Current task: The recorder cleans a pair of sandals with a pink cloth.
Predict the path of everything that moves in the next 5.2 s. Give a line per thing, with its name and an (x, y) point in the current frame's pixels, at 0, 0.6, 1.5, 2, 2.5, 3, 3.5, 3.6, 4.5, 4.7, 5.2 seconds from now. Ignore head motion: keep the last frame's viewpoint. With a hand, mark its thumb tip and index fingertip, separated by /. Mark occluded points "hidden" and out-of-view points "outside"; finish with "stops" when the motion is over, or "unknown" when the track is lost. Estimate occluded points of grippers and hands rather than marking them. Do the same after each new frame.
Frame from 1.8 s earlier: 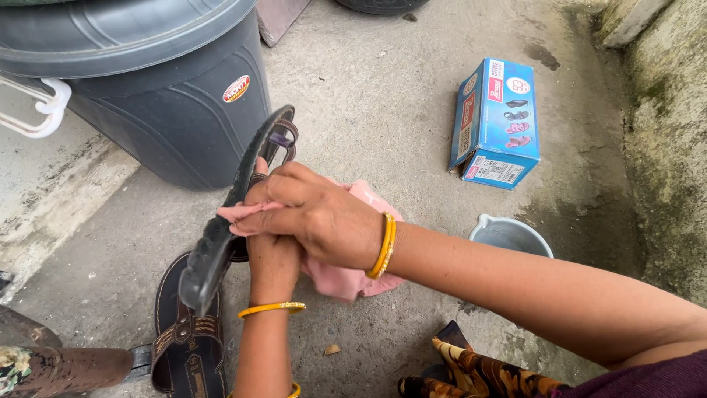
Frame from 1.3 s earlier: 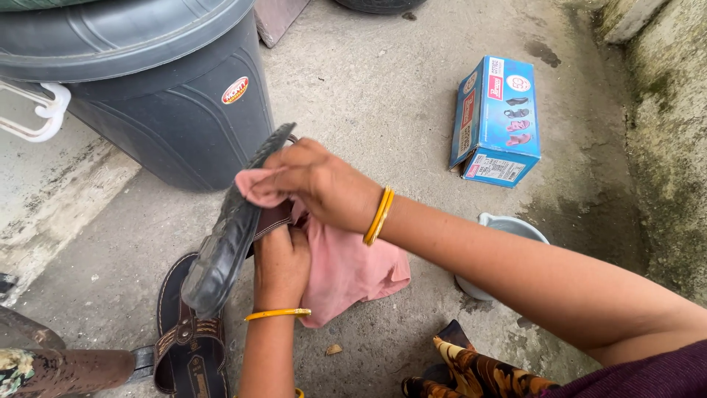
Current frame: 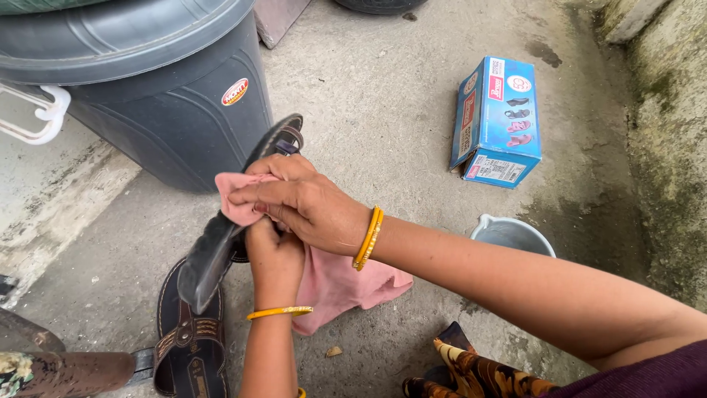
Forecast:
dark sandal with brown straps: (237, 214) (247, 209) (271, 249) (273, 248) (272, 251) (264, 288) (259, 274) (259, 274) (271, 260) (271, 272) (264, 273)
pink cloth: (334, 271) (334, 273) (347, 260) (344, 273) (346, 273) (342, 279) (344, 263) (346, 265) (370, 279) (375, 287) (365, 287)
left hand: (295, 214)/(292, 194) (243, 219)/(238, 184) (241, 250)/(254, 230) (248, 243)/(254, 228) (236, 240)/(255, 223) (216, 266)/(245, 251) (257, 257)/(267, 263) (258, 258)/(265, 272) (285, 261)/(242, 260) (282, 271)/(263, 279) (275, 289)/(268, 285)
right hand: (261, 218)/(234, 205) (279, 233)/(248, 210) (302, 196)/(288, 194) (284, 241)/(248, 217) (277, 235)/(248, 207) (286, 258)/(270, 247) (308, 286)/(283, 277) (305, 286)/(295, 278) (292, 307)/(276, 281) (298, 314)/(280, 300) (274, 296)/(254, 267)

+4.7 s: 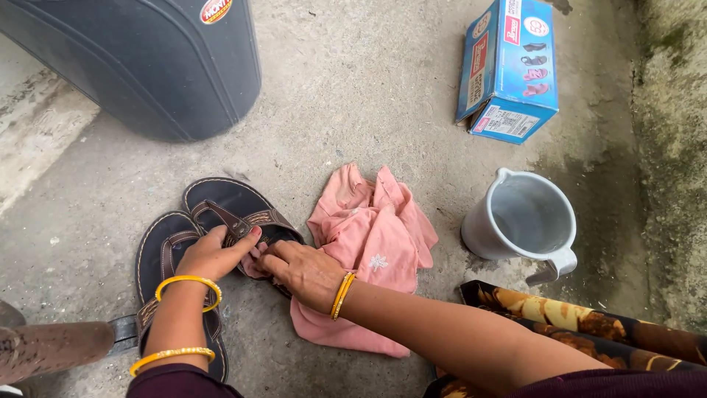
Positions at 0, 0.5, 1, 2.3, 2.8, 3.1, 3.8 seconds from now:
pink cloth: (362, 252) (349, 250) (349, 253) (343, 252) (349, 255) (358, 254) (367, 255)
left hand: (259, 229)/(235, 236) (249, 248)/(241, 241) (245, 255)/(218, 233) (245, 253)/(214, 223) (247, 249)/(230, 244) (246, 241)/(206, 236) (253, 251)/(235, 253)
right hand: (276, 277)/(255, 261) (249, 255)/(225, 222) (254, 250)/(245, 221) (227, 258)/(197, 236) (246, 265)/(217, 247) (294, 286)/(258, 272) (297, 278)/(267, 254)

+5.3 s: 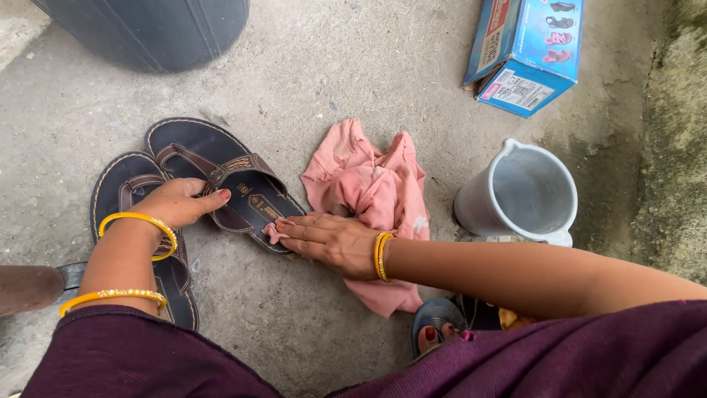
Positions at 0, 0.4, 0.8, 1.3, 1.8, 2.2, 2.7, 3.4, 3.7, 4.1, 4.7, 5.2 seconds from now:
pink cloth: (367, 206) (354, 218) (353, 217) (337, 228) (344, 232) (354, 223) (364, 214) (357, 214) (354, 210) (352, 216) (348, 216) (356, 214)
left hand: (231, 193)/(208, 193) (229, 197)/(210, 211) (225, 192)/(212, 200) (226, 187)/(208, 192) (234, 183)/(208, 206) (230, 180)/(204, 204) (227, 217)/(204, 188) (218, 222)/(204, 183) (218, 228)/(210, 193) (224, 227)/(217, 181) (227, 216)/(210, 166) (230, 219)/(210, 177)
right hand: (309, 254)/(270, 241) (262, 236)/(229, 208) (264, 230)/(228, 203) (238, 233)/(209, 213) (262, 250)/(239, 212) (291, 262)/(251, 231) (295, 236)/(276, 207) (262, 219)/(235, 187) (258, 226)/(231, 203) (245, 212)/(222, 184) (264, 232)/(228, 196) (281, 219)/(249, 195)

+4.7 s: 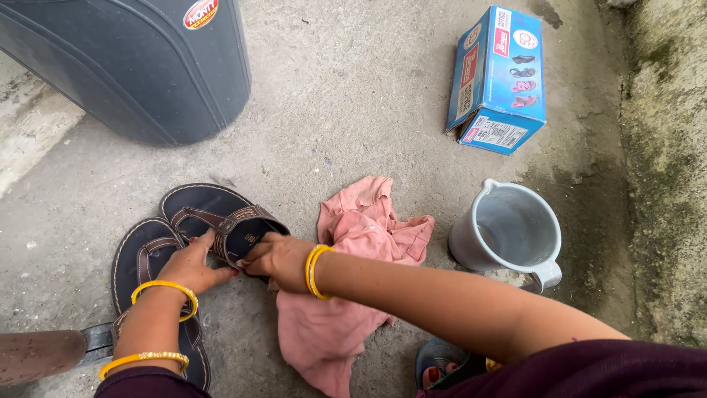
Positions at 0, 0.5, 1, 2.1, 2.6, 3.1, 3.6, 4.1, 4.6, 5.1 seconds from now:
dark sandal with brown straps: (230, 230) (228, 233) (221, 233) (227, 246) (231, 247) (227, 249) (240, 237) (222, 241) (223, 242) (211, 228)
pink cloth: (348, 265) (355, 263) (352, 261) (348, 260) (347, 264) (347, 267) (347, 270) (332, 265) (343, 263) (332, 265)
left hand: (233, 276)/(216, 229) (236, 279)/(216, 240) (230, 284)/(212, 246) (211, 241)/(237, 225) (214, 244)/(234, 225) (200, 248)/(235, 229) (189, 245)/(222, 217) (203, 239)/(221, 227) (191, 239)/(216, 221) (220, 228)/(224, 225)
right hand: (269, 289)/(233, 257) (284, 275)/(253, 255) (279, 263)/(260, 241) (258, 258)/(237, 233) (243, 273)/(219, 254) (248, 265)/(226, 244) (281, 241)/(258, 227) (234, 240)/(210, 209) (275, 305)/(247, 273) (260, 297)/(236, 268)

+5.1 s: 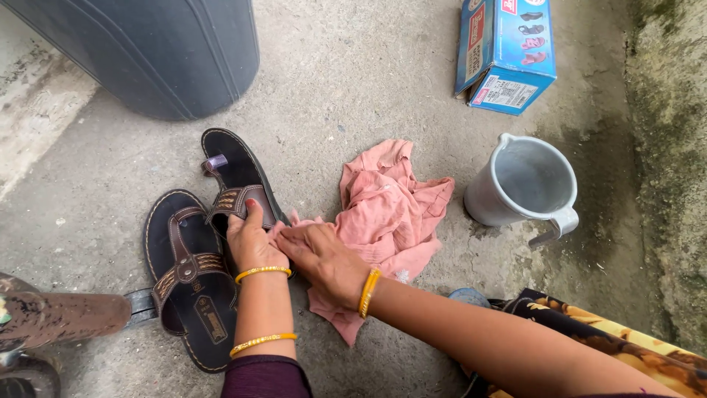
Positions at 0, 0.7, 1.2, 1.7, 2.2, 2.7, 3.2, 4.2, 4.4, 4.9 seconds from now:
dark sandal with brown straps: (245, 199) (211, 155) (227, 155) (206, 167) (227, 144) (247, 146) (240, 153) (218, 146) (211, 143) (216, 112)
pink cloth: (373, 228) (361, 241) (358, 237) (372, 236) (375, 238) (377, 233) (369, 225) (353, 220) (353, 219) (338, 222)
left hand: (255, 199)/(257, 196) (200, 172)/(218, 162) (204, 180)/(214, 173) (187, 181)/(203, 186) (244, 162)/(250, 154) (231, 165)/(253, 142) (179, 179)/(249, 132) (167, 160)/(188, 121) (161, 157)/(190, 116) (137, 133)/(193, 80)
right hand: (304, 261)/(281, 233) (315, 187)/(298, 169) (326, 148)/(317, 144) (313, 191)/(302, 173) (271, 175)/(257, 150) (267, 172)/(247, 148) (255, 174)/(231, 150) (238, 128)/(227, 97) (230, 169)/(205, 144) (214, 142)/(185, 133)

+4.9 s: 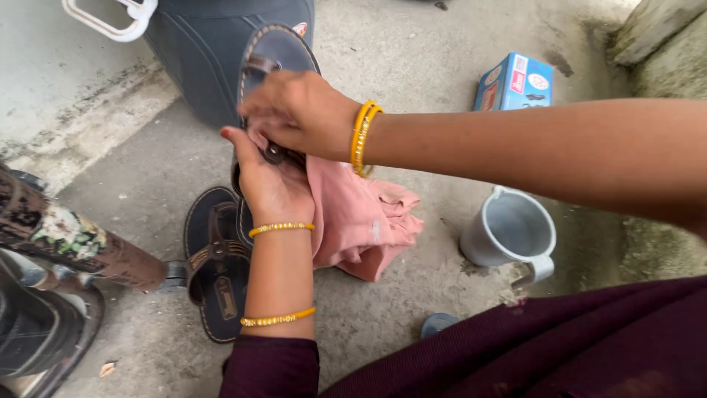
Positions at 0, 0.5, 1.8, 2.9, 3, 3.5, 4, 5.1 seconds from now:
dark sandal with brown straps: (276, 124) (258, 98) (288, 170) (271, 175) (272, 173) (269, 172) (281, 183) (279, 180)
pink cloth: (353, 217) (353, 215) (364, 220) (370, 206) (367, 220) (365, 225) (369, 216) (371, 223)
left hand: (222, 132)/(264, 100) (186, 105)/(241, 67) (319, 155)/(291, 122) (321, 170)/(303, 135) (325, 167)/(307, 138) (305, 163)/(305, 145) (332, 184)/(323, 156) (325, 181)/(313, 157)
right hand: (272, 143)/(254, 134) (264, 122)/(243, 112) (300, 158)/(287, 152) (312, 137)/(298, 110) (301, 164)/(281, 144) (304, 171)/(284, 159) (317, 169)/(296, 171) (304, 172)/(284, 164)

